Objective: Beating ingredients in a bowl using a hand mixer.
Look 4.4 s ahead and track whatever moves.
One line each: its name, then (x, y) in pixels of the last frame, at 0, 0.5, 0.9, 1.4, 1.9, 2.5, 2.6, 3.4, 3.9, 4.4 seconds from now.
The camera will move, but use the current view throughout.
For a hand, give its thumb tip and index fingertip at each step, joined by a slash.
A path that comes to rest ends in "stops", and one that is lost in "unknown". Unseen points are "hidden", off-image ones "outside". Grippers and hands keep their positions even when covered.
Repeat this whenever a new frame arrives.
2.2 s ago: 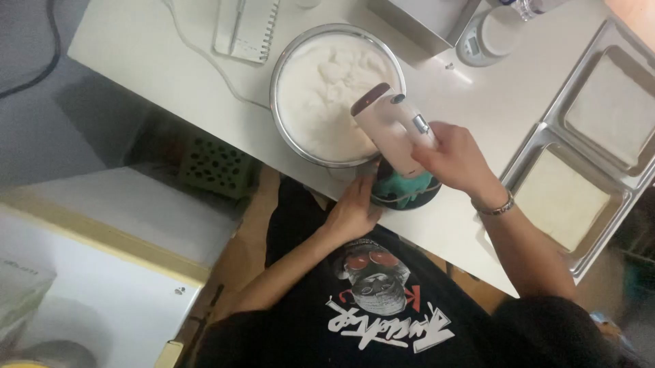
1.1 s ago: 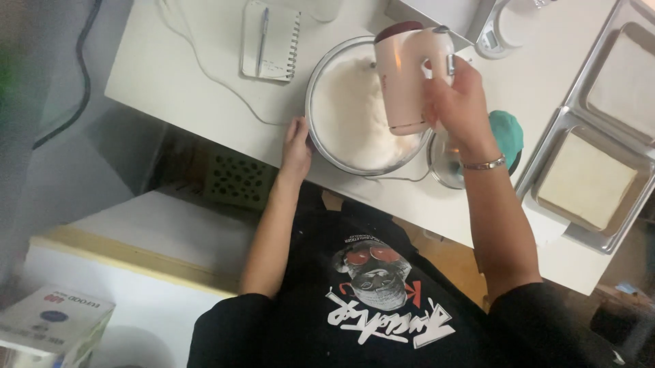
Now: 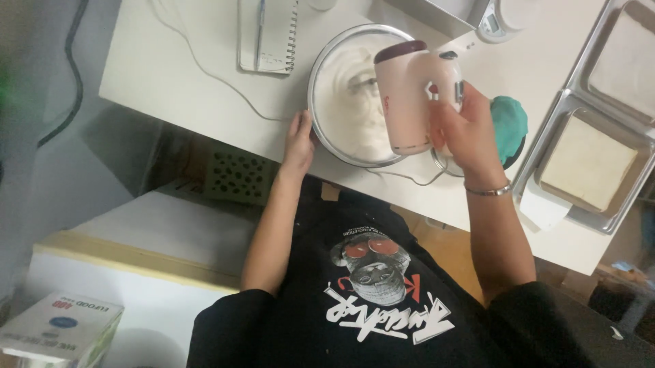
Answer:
white and maroon hand mixer: (413, 95) (382, 109) (388, 131) (391, 130) (388, 114) (388, 120) (386, 112) (382, 117) (388, 127) (395, 138)
left hand: (306, 112)/(316, 109) (305, 111)/(313, 112) (300, 93)/(310, 88) (306, 108)/(318, 106) (322, 137)/(334, 131) (312, 132)/(325, 127) (317, 138)/(328, 128) (312, 138)/(325, 127) (304, 126)/(315, 120) (294, 109)/(307, 103)
right hand: (437, 103)/(430, 92) (402, 118)/(398, 105) (410, 148)/(404, 131) (414, 148)/(409, 132) (407, 130)/(403, 116) (411, 136)/(405, 119) (405, 127)/(400, 113) (406, 134)/(400, 120) (412, 148)/(406, 128) (419, 159)/(409, 139)

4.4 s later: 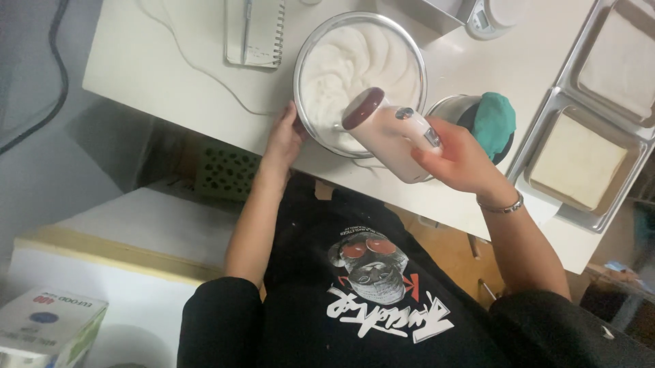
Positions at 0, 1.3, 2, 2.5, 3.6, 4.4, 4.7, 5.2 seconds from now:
white and maroon hand mixer: (390, 133) (373, 111) (376, 114) (391, 130) (428, 124) (433, 125) (424, 78) (429, 132)
left hand: (291, 103)/(304, 98) (303, 127)/(317, 118) (293, 114)/(306, 108) (284, 101)/(296, 96) (290, 104)/(298, 92) (294, 116)/(300, 107) (305, 127)/(313, 117) (304, 126)/(311, 121)
right hand: (414, 154)/(405, 133) (396, 131)/(390, 112) (399, 133)/(394, 117) (419, 151)/(413, 132) (449, 139)/(442, 122) (457, 133)/(449, 118) (446, 86)/(437, 73) (454, 145)/(448, 131)

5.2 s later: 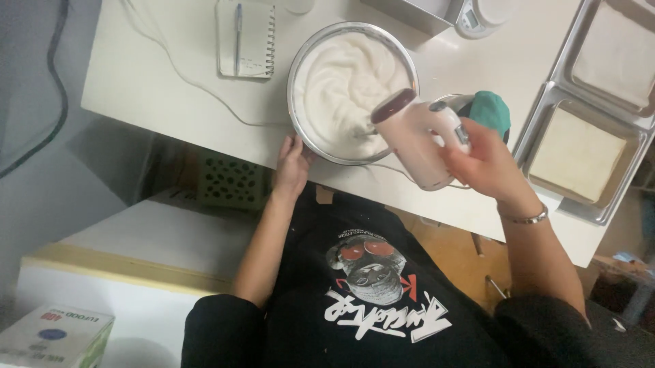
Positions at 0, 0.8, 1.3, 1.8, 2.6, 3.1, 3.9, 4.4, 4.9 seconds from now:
white and maroon hand mixer: (418, 137) (418, 133) (421, 96) (419, 121) (418, 124) (440, 132) (460, 145) (442, 147) (525, 167)
right hand: (442, 148)/(436, 135) (448, 147)/(441, 137) (461, 87)/(438, 90) (469, 124)/(439, 121) (469, 128)/(439, 122) (499, 145)/(464, 133) (526, 171)/(488, 156) (496, 165)/(465, 152) (619, 224)/(555, 193)

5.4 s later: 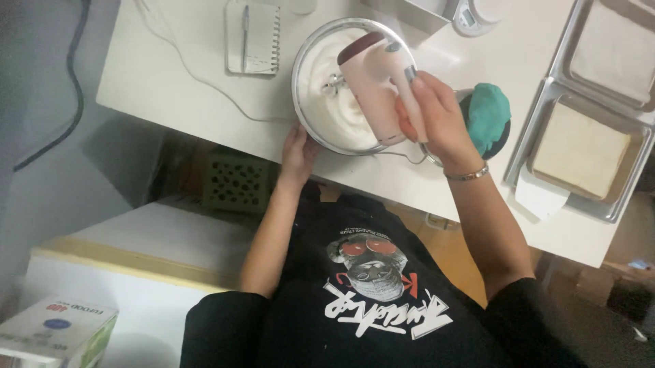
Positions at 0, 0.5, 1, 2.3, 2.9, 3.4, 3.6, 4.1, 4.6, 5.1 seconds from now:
white and maroon hand mixer: (379, 87) (417, 74) (443, 67) (456, 94) (486, 100) (490, 109) (451, 115) (498, 113) (479, 125) (413, 136)
right hand: (419, 79)/(397, 86) (481, 71)/(441, 73) (517, 58)/(472, 67) (507, 95)/(477, 93) (552, 116)/(510, 113) (553, 126)/(515, 123) (499, 118)/(471, 117) (561, 131)/(518, 129) (537, 138)/(502, 138) (462, 153)/(439, 153)

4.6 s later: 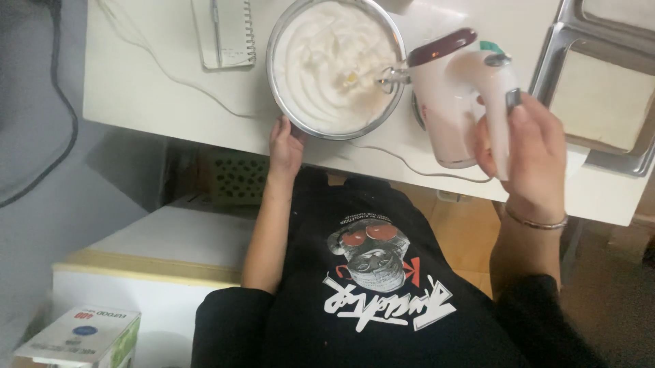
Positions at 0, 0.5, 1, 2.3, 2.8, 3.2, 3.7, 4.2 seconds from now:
white and maroon hand mixer: (458, 98) (389, 118) (454, 119) (435, 120) (387, 115) (394, 114) (391, 109) (380, 111)
right hand: (523, 106)/(486, 109) (441, 132)/(419, 134) (537, 155)/(489, 141) (524, 158)/(475, 140) (424, 116)/(410, 124) (441, 114)/(414, 112) (440, 109)/(411, 105) (432, 113)/(402, 105)

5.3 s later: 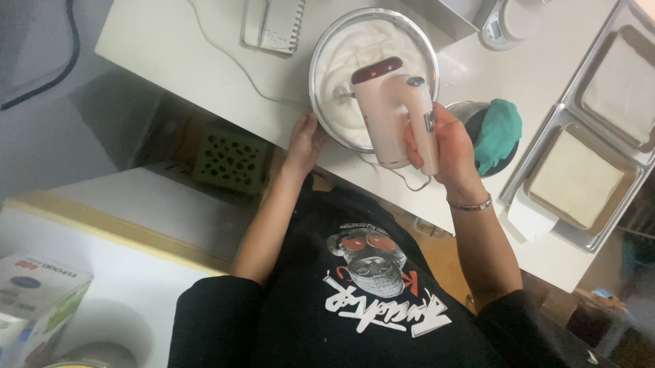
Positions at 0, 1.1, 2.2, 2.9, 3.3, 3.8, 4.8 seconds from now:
white and maroon hand mixer: (391, 111) (396, 128) (388, 74) (384, 110) (389, 121) (395, 125) (399, 130)
left hand: (312, 113)/(321, 109) (312, 114)/(320, 113) (313, 115)/(323, 113) (303, 87)/(310, 87) (312, 118)/(325, 111) (314, 122)/(329, 114) (295, 97)/(313, 90)
right hand: (437, 122)/(411, 113) (437, 137)/(411, 125) (411, 80)/(403, 66) (411, 124)/(402, 119) (415, 138)/(410, 132) (421, 147)/(411, 133) (425, 153)/(418, 141)

